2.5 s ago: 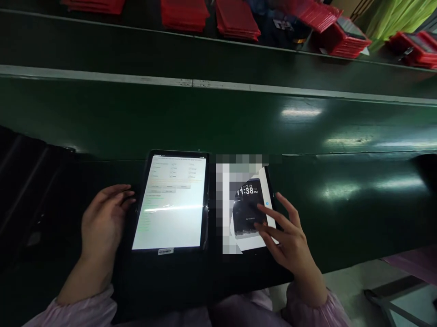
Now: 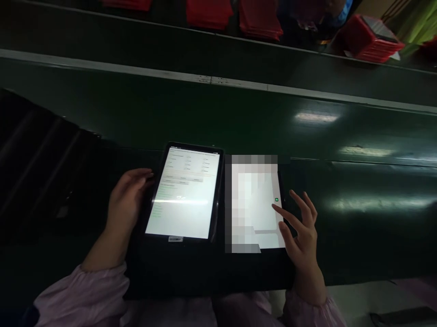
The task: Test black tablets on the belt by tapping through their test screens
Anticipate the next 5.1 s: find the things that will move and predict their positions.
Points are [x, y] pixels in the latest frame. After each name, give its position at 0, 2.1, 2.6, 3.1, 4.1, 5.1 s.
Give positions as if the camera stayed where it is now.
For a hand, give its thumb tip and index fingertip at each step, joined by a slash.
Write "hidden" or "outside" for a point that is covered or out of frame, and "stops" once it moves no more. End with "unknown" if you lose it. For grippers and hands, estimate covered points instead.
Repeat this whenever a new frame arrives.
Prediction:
black tablet: [184, 193] hidden hidden hidden [210, 189] [210, 186]
black tablet: [257, 205] outside hidden hidden hidden hidden

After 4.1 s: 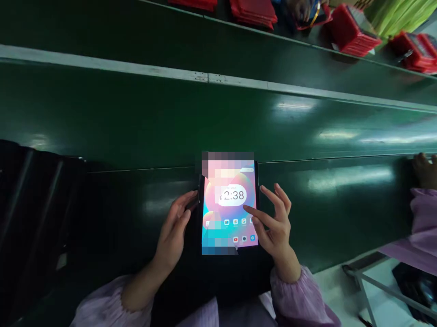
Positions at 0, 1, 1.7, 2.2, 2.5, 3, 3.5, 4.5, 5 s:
left hand: [189, 203]/[191, 194] [193, 205]/[191, 193] [210, 201]/[196, 175] [202, 199]/[192, 176] [201, 200]/[193, 176] [198, 199]/[194, 178] [200, 199]/[194, 178] [214, 215]/[196, 178] [207, 210]/[196, 177]
right hand: [253, 213]/[241, 207] [253, 197]/[242, 191] [249, 205]/[238, 200] [253, 196]/[242, 190] [260, 197]/[248, 196] [249, 187]/[239, 181] [254, 185]/[242, 175] [255, 183]/[244, 176] [253, 181]/[245, 169]

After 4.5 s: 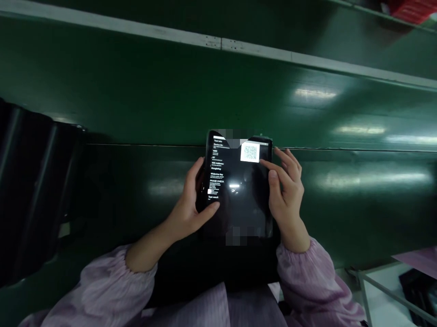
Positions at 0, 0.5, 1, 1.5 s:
left hand: [220, 201]/[203, 158] [213, 195]/[203, 157] stops
right hand: [270, 170]/[257, 161] [267, 168]/[258, 154] [270, 169]/[259, 155] [274, 174]/[256, 172]

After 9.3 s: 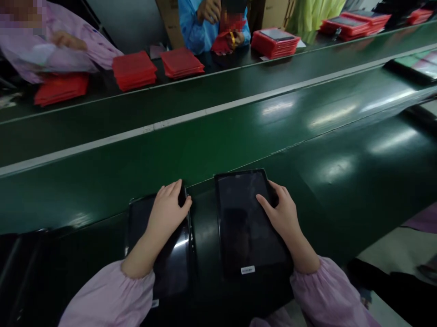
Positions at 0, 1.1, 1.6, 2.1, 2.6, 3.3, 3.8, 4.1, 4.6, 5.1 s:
black tablet: [160, 247] [165, 244] [165, 242] [161, 241] [157, 240] stops
black tablet: [251, 223] [231, 224] [217, 221] stops
left hand: [189, 192]/[183, 178] [120, 249]/[119, 233] [136, 255]/[125, 230] unknown
right hand: [256, 190]/[262, 179] [250, 209]/[250, 186] [248, 216]/[249, 204] [241, 251]/[240, 264] [229, 262]/[232, 275] [237, 256]/[230, 263] [232, 276]/[248, 301] [241, 260]/[245, 278] [237, 283]/[248, 306] [202, 293]/[220, 313]

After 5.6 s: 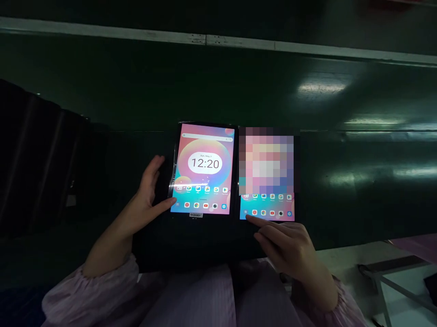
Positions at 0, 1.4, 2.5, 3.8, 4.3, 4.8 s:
left hand: [176, 193]/[156, 153] [176, 201]/[161, 159] [163, 166]/[159, 159] [166, 156]/[167, 153] [166, 152]/[164, 145] [180, 162]/[177, 144]
right hand: [257, 229]/[259, 245] [261, 219]/[263, 236] [293, 174]/[281, 184] [295, 176]/[282, 177] [289, 173]/[276, 176] [220, 169]/[217, 164]

